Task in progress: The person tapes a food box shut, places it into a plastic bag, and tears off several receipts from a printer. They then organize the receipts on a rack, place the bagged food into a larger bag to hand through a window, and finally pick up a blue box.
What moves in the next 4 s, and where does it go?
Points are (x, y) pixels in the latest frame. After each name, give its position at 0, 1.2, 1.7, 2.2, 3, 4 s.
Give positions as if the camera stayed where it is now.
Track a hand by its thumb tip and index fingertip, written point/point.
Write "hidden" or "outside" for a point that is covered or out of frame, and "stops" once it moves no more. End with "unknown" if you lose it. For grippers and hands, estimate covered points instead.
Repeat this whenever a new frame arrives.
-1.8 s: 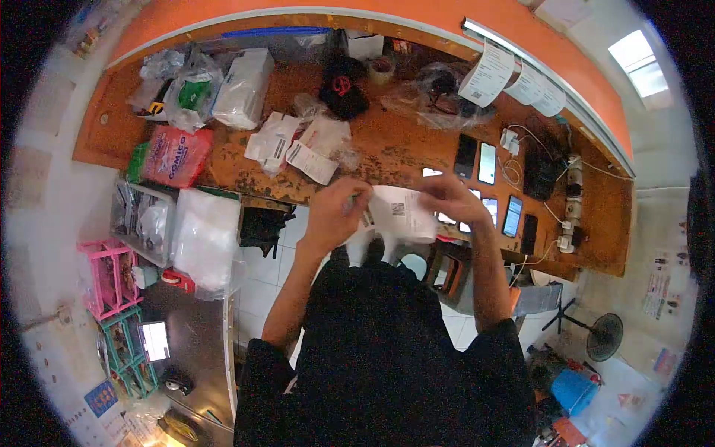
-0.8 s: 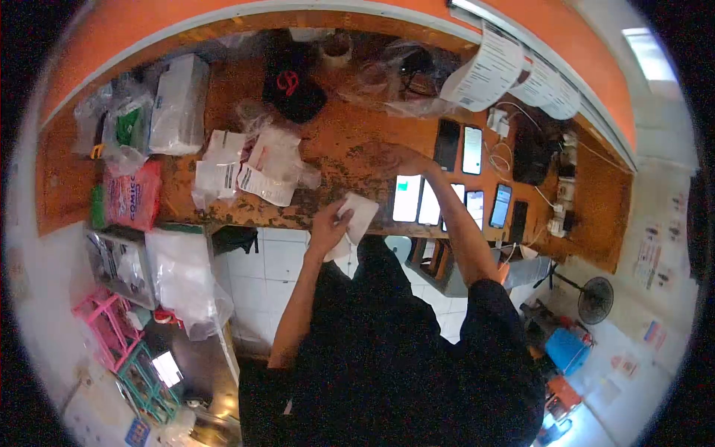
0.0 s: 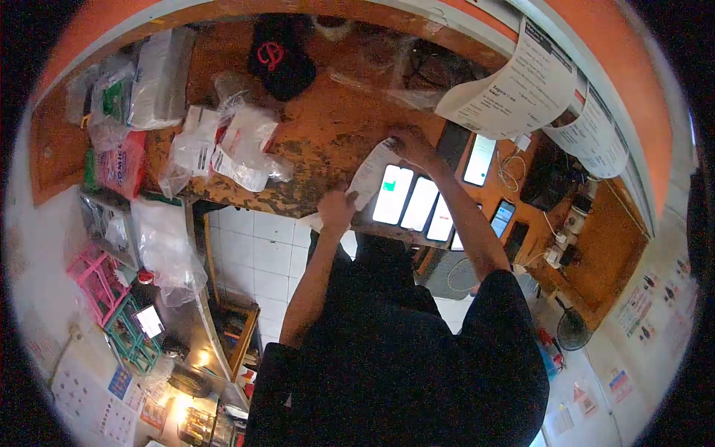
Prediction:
white printed order receipt: (316, 221) (320, 266) (381, 270) (386, 268) hidden (365, 272)
long white receipt: hidden hidden hidden hidden (282, 323) (307, 314)
left hand: (357, 197)/(344, 190) (294, 291)/(293, 280) (306, 292)/(305, 273) (327, 280)/(324, 269) (275, 293)/(275, 284) (328, 291)/(322, 283)
right hand: (392, 144)/(390, 131) (333, 280)/(328, 263) (344, 290)/(346, 281) (360, 278)/(360, 268) (285, 328)/(266, 308) (338, 294)/(343, 284)

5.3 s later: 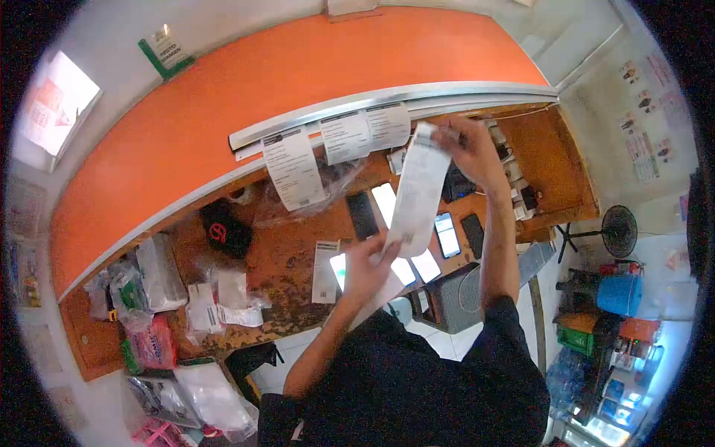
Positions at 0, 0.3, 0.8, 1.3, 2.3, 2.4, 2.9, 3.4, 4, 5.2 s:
white printed order receipt: (418, 192) (438, 161) (426, 138) (429, 120) stops
long white receipt: (380, 296) (426, 258) (397, 286) (283, 382) (243, 418) (243, 424) (261, 446) (205, 417) (245, 342) (281, 353)
small white order slip: (345, 137) (345, 137) (345, 137) (345, 137) (289, 404) (298, 393) (133, 320) (99, 354) hidden hidden
small white order slip: (388, 126) (388, 126) (388, 126) (383, 125) (287, 404) (297, 393) (133, 320) (99, 354) hidden hidden
left hand: (400, 245)/(396, 240) (441, 211)/(440, 209) (396, 251)/(391, 231) (252, 371)/(246, 353) (212, 413)/(209, 404) (213, 418)/(210, 411) outside/(231, 446) (205, 422)/(191, 420) (240, 370)/(236, 357) (249, 350)/(247, 348)
right hand: (435, 139)/(437, 132) (435, 103)/(442, 95) (437, 106)/(442, 100) (374, 139)/(385, 120) (308, 400)/(322, 392) (318, 388)/(322, 377) (140, 324)/(143, 323) (191, 416)/(179, 408) (255, 319)/(217, 294) (253, 342)/(258, 338)

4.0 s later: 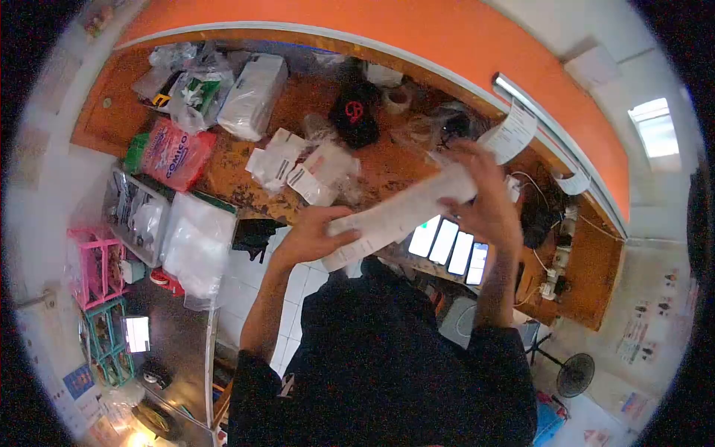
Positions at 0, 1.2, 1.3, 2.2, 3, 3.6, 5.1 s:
long white receipt: (402, 212) (412, 246) (414, 240) (401, 270) (408, 248) (398, 228) (390, 240)
very long white receipt: hidden (391, 248) (387, 237) (350, 269) (353, 276) hidden (412, 235)
left hand: (357, 235)/(356, 221) (396, 222)/(394, 219) (389, 222)/(391, 216) (354, 256)/(351, 250) (378, 253)/(371, 251) (392, 241)/(380, 240) (377, 231)/(374, 219)
right hand: (449, 200)/(453, 154) (409, 218)/(405, 218) (424, 226)/(418, 227) (435, 263)/(437, 265) (447, 230)/(444, 212) (428, 197)/(426, 183) (433, 224)/(431, 210)

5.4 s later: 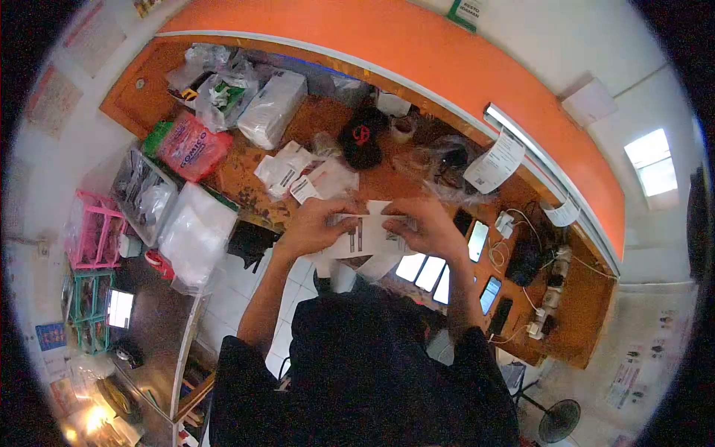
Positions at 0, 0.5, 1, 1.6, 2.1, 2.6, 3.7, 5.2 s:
very long white receipt: (385, 235) (384, 239) (403, 237) (407, 241) (498, 240) (530, 262) (537, 264) (536, 204)
curled white receipt: (344, 239) (347, 233) (349, 227) (415, 252) (456, 268) (507, 301) hidden (436, 250)
left hand: (355, 223)/(354, 214) (373, 218)/(372, 210) (347, 214)/(347, 200) (399, 234)/(392, 230) (460, 252)/(458, 251) (521, 298)/(515, 295) (525, 318)/(520, 315) (413, 241)/(421, 222)
right hand: (392, 226)/(392, 217) (391, 218)/(385, 206) (422, 212)/(421, 221) (467, 261)/(470, 244) (573, 231)/(575, 228) (588, 219)/(592, 217) (580, 224)/(584, 211) (566, 207)/(580, 200)

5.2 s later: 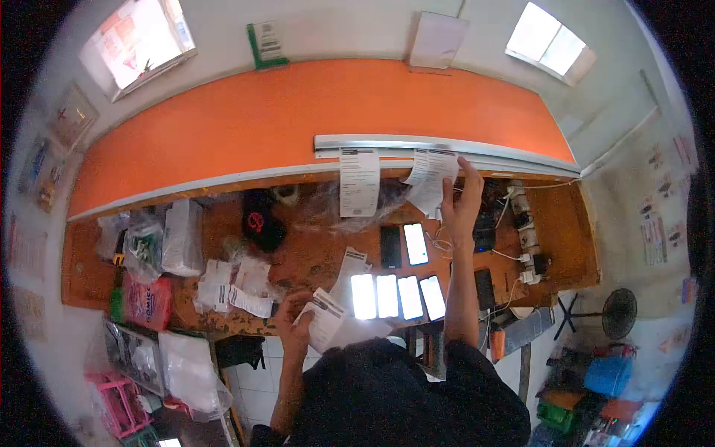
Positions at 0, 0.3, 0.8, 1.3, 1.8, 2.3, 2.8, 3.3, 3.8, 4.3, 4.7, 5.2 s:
curled white receipt: (324, 320) (327, 304) (324, 300) (350, 290) (328, 317) (348, 302) (364, 320) (323, 277) stops
short white receipt with black header: hidden hidden (269, 341) (279, 312) (281, 321) (283, 329) (251, 326) (265, 315) (448, 248) (445, 191) (439, 182) (442, 170)
left hand: (312, 314)/(309, 295) (306, 308)/(294, 283) (262, 338)/(258, 330) (212, 341)/(205, 332) (286, 315)/(282, 307) (265, 320)/(264, 317) (231, 331)/(231, 330) (250, 326)/(249, 323) (442, 249)/(436, 241) (439, 184)/(444, 165) (436, 185)/(438, 161) (442, 186)/(447, 162)
right hand: (451, 181)/(463, 161) (326, 301)/(313, 263) (317, 284)/(304, 262) (309, 294)/(316, 289) (289, 313)/(282, 306) (327, 289)/(333, 295) (344, 317)/(345, 311) (303, 293)/(304, 283) (484, 215)/(480, 207) (465, 168)/(470, 165) (461, 156)/(476, 153) (466, 156)/(470, 157)

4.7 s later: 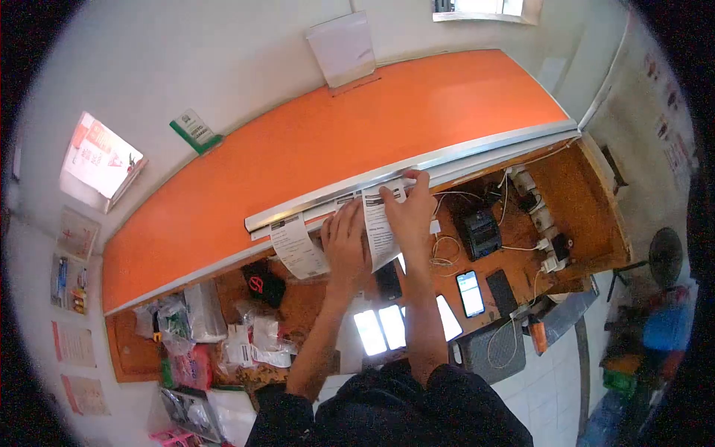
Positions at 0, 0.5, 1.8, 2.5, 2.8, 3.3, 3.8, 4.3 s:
curled white receipt: (327, 326) (327, 326) (327, 326) (327, 326) (327, 326) (351, 355) (375, 354) (380, 342)
short white receipt with black header: (382, 221) (381, 207) (382, 209) (395, 205) stops
left hand: (368, 234)/(361, 206) (375, 233)/(372, 203) (391, 236)/(372, 211) (283, 362)/(278, 353) (322, 335)/(313, 331) (344, 359)/(345, 351) (353, 304)/(342, 297) (348, 299)/(338, 298)
right hand: (387, 190)/(409, 176) (394, 187)/(400, 186) (405, 200)/(411, 188) (399, 357)/(398, 354) (355, 356)/(357, 350) (357, 348)/(353, 346) (385, 356)/(385, 350) (391, 338)/(387, 335)

